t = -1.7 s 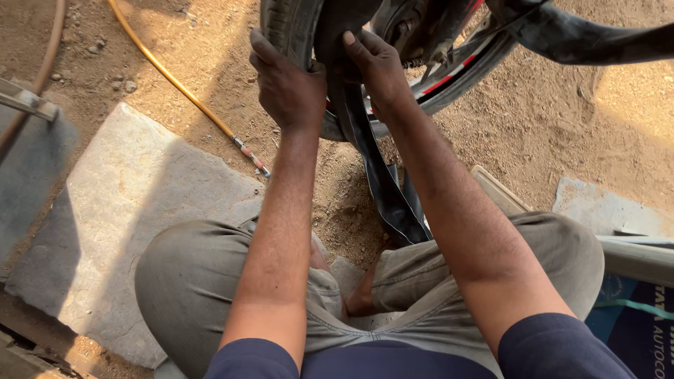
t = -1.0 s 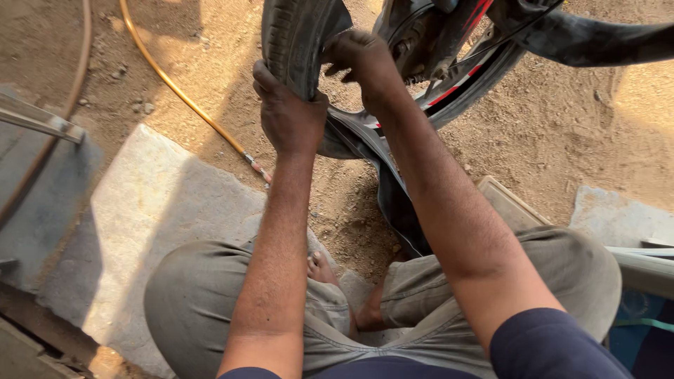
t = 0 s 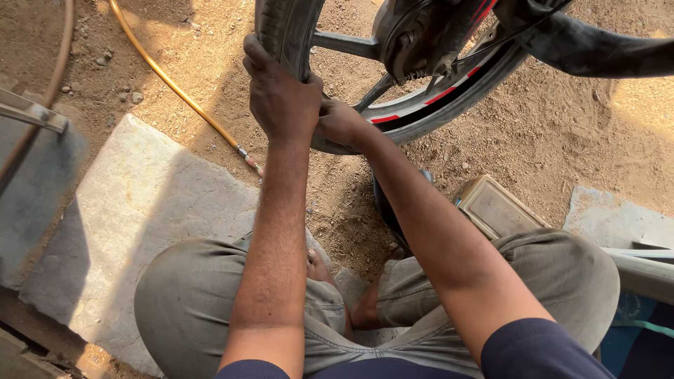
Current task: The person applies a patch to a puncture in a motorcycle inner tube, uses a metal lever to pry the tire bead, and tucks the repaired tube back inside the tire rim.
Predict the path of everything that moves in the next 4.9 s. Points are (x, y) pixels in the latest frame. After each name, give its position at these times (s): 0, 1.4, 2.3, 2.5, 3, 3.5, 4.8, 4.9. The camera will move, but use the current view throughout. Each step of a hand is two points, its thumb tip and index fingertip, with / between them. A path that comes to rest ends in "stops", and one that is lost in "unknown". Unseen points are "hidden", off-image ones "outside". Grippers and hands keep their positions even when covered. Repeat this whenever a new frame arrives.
cut black rubber liner strip: (383, 195) (377, 165) (384, 169) (366, 153) (345, 101) (345, 135) (350, 151) (358, 162)
motorcycle wheel with tire and red-striped rim: (395, 47) (381, 83) (381, 83) (378, 83) (397, 56) (390, 48) (402, 54) (402, 54)
left hand: (308, 75)/(250, 36) (359, 151)/(352, 161) (316, 114)/(273, 103) (300, 103)/(282, 86) (310, 83)/(248, 67) (327, 104)/(271, 103) (354, 165)/(341, 158) (372, 174)/(360, 163)
right hand: (308, 127)/(305, 111) (382, 153)/(390, 154) (394, 158)/(403, 142) (346, 174)/(375, 131) (353, 97)/(346, 90) (332, 76)/(320, 80) (362, 115)/(362, 107) (351, 105)/(343, 85)

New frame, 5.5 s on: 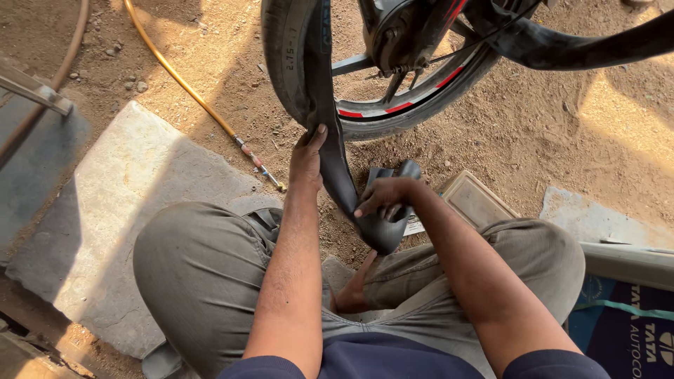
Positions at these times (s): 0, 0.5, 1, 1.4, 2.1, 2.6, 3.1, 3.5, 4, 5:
cut black rubber liner strip: (337, 168) (363, 152) (355, 111) (337, 107) (336, 148) (337, 141) (345, 151) (334, 91) (331, 75) (355, 130)
motorcycle wheel with tire and red-striped rim: (390, 47) (390, 47) (385, 38) (386, 43) (388, 33) (395, 33) (400, 34) (397, 31) (387, 29) (381, 32)
left hand: (325, 126)/(321, 125) (359, 165)/(354, 168) (328, 94)/(299, 117) (334, 112)/(294, 119) (308, 75)/(254, 60) (322, 98)/(290, 127) (332, 128)/(327, 135) (315, 85)/(260, 85) (324, 96)/(278, 100) (327, 112)/(282, 108)
right hand: (358, 215)/(365, 211) (381, 183)/(380, 170) (373, 120)/(376, 111) (326, 83)/(318, 81) (335, 27)/(324, 15) (340, 186)/(336, 174) (353, 167)/(369, 148) (337, 102)/(344, 90) (333, 83)/(350, 65) outside

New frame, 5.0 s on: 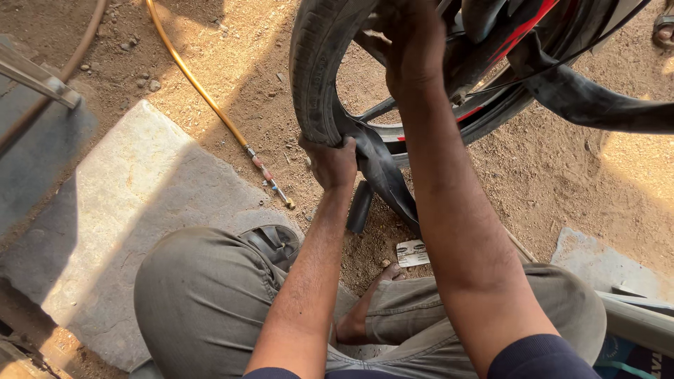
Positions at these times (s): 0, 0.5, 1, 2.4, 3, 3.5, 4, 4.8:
cut black rubber liner strip: (377, 163) (349, 176) (351, 147) (373, 180) (373, 159) (409, 129) (399, 130) (435, 136)
motorcycle wheel with tire and red-striped rim: (421, 68) (426, 76) (437, 106) (437, 106) (437, 106) (433, 92) (431, 83) (436, 80)
left hand: (349, 141)/(303, 132) (336, 94)/(274, 62) (362, 159)/(329, 156) (373, 234)/(368, 229) (420, 250)/(405, 218) (348, 122)/(309, 138) (361, 144)/(324, 156) (367, 158)/(331, 157)
right hand: outside (354, 145)/(362, 123) (370, 183)/(365, 174) (402, 235)/(398, 230) (387, 203)/(394, 190) (443, 138)/(437, 131) (410, 152)/(417, 119) (371, 145)/(370, 141)

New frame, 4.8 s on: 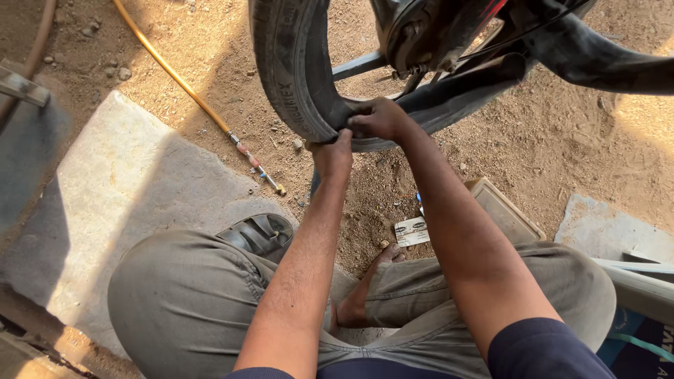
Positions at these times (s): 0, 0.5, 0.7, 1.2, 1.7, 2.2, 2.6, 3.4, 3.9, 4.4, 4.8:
cut black rubber liner strip: (421, 105) (440, 106) (445, 99) (434, 102) (439, 101) (394, 122) (373, 125) hidden hidden hidden hidden
dusty grey-black inner tube: (606, 66) (606, 66) (606, 66) (606, 66) (606, 66) (606, 66) (606, 66) (606, 66) (606, 66) (606, 66) outside
motorcycle wheel with tire and red-striped rim: (395, 47) (398, 48) (403, 47) (396, 45) (402, 41) (400, 45) (396, 48) (404, 50) (388, 45) (401, 34) (446, 46)
left hand: (347, 137)/(310, 138) (347, 132)/(321, 138) (349, 130)/(317, 136) (339, 126)/(301, 130) (337, 126)/(296, 121) (322, 123)/(288, 114) (321, 120)/(285, 112) (343, 145)/(308, 139) (355, 119)/(348, 148) (363, 137)/(355, 150) outside
right hand: (353, 121)/(352, 117) (306, 97)/(291, 92) (325, 53)/(309, 27) (400, 115)/(390, 98) (394, 111)/(384, 106) (417, 117)/(417, 114) (396, 128)/(392, 133) (400, 141)/(400, 130) (416, 135)/(405, 126) (519, 89)/(512, 87) outside

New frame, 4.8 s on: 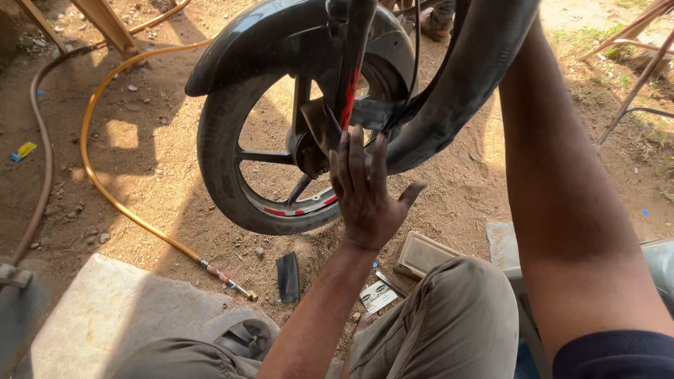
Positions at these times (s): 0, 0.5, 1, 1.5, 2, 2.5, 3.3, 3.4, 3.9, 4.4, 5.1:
dusty grey-black inner tube: (469, 74) (292, 31) (275, 250) (195, 251) (178, 284) (252, 216) (285, 210) (288, 209) (292, 200) (288, 216) (251, 169)
motorcycle wheel with tire and red-striped rim: (305, 142) (305, 142) (305, 142) (305, 142) (305, 142) (305, 142) (305, 142) (305, 142) (279, 157) stops
left hand: (422, 183)/(378, 143) (234, 90)/(230, 86) (132, 116)/(151, 113) (155, 134)/(142, 153) (73, 199)/(72, 197) (136, 188)/(135, 184) (223, 176)/(147, 186) (229, 203)/(163, 220) (283, 211)/(276, 216) (288, 229)/(277, 241) (218, 202)/(163, 209)
right hand: (475, 78)/(473, 78) (488, 43)/(492, 42) (395, 335)/(371, 322) (357, 219)/(355, 218) (336, 210)/(339, 219) (379, 137)/(375, 140) (323, 210)/(319, 183) (322, 209)/(312, 190) (311, 193)/(305, 185) (305, 213)/(307, 207) (251, 198)/(258, 190)

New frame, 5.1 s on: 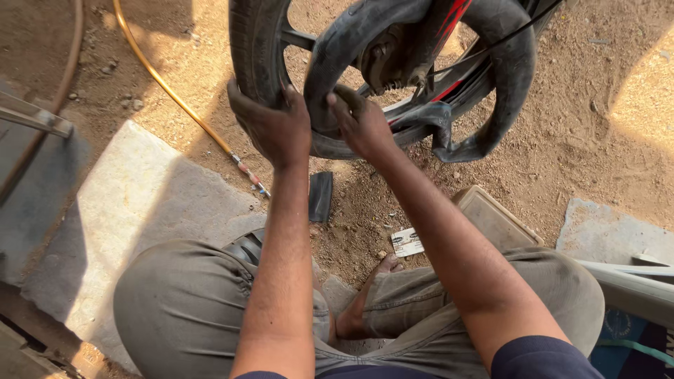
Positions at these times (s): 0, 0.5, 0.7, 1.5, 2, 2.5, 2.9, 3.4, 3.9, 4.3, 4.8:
dusty grey-black inner tube: (342, 58) (346, 39) (342, 41) (453, 78) (502, 119) (486, 135) (499, 96) (497, 73) (487, 75) (478, 90) (475, 106)
motorcycle wheel with tire and red-striped rim: (374, 53) (384, 49) (380, 45) (372, 51) (367, 55) (367, 55) (367, 55) (362, 63) (372, 62) (374, 60) (378, 56)
left hand: (289, 91)/(226, 83) (307, 105)/(246, 78) (308, 107)/(249, 80) outside (373, 146)/(368, 144) (445, 138)/(452, 139) (434, 157)/(417, 139) (412, 148)/(408, 127) (414, 167)/(402, 135) (407, 177)/(403, 169) (406, 174)/(398, 171)
right hand: (329, 97)/(336, 88) (323, 83)/(315, 87) (307, 92)/(295, 99) (448, 129)/(476, 143) (532, 78)/(525, 95) (535, 54)/(523, 62) (602, 40)/(590, 32) (585, 44)/(573, 38) (456, 91)/(458, 98) (393, 125)/(394, 94) (379, 133)/(388, 139)

